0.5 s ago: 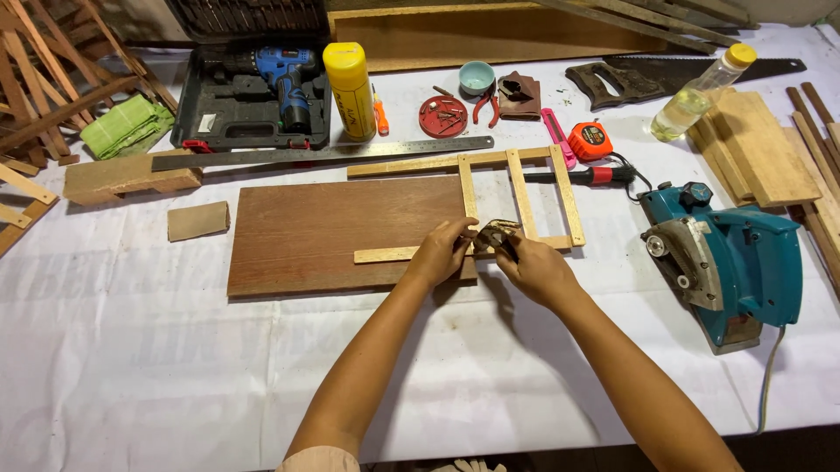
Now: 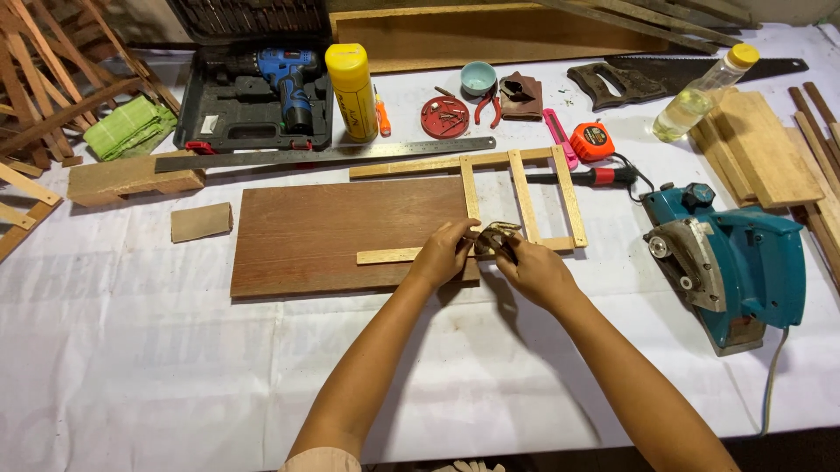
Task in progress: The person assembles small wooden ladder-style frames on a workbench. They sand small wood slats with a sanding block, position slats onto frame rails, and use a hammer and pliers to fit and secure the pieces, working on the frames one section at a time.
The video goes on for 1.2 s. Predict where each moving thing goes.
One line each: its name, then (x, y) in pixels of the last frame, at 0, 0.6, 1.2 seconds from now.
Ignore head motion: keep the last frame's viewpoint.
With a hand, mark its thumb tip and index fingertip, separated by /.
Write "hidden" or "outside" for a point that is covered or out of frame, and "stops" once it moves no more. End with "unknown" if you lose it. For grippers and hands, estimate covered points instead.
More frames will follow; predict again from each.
small metal clamp-like tool with black handle: (496, 239) (488, 238) (454, 243)
left hand: (471, 243)/(478, 224) (468, 246)/(475, 219) (434, 250)/(447, 226)
right hand: (501, 254)/(507, 243) (490, 247)/(498, 231) (459, 262)/(466, 235)

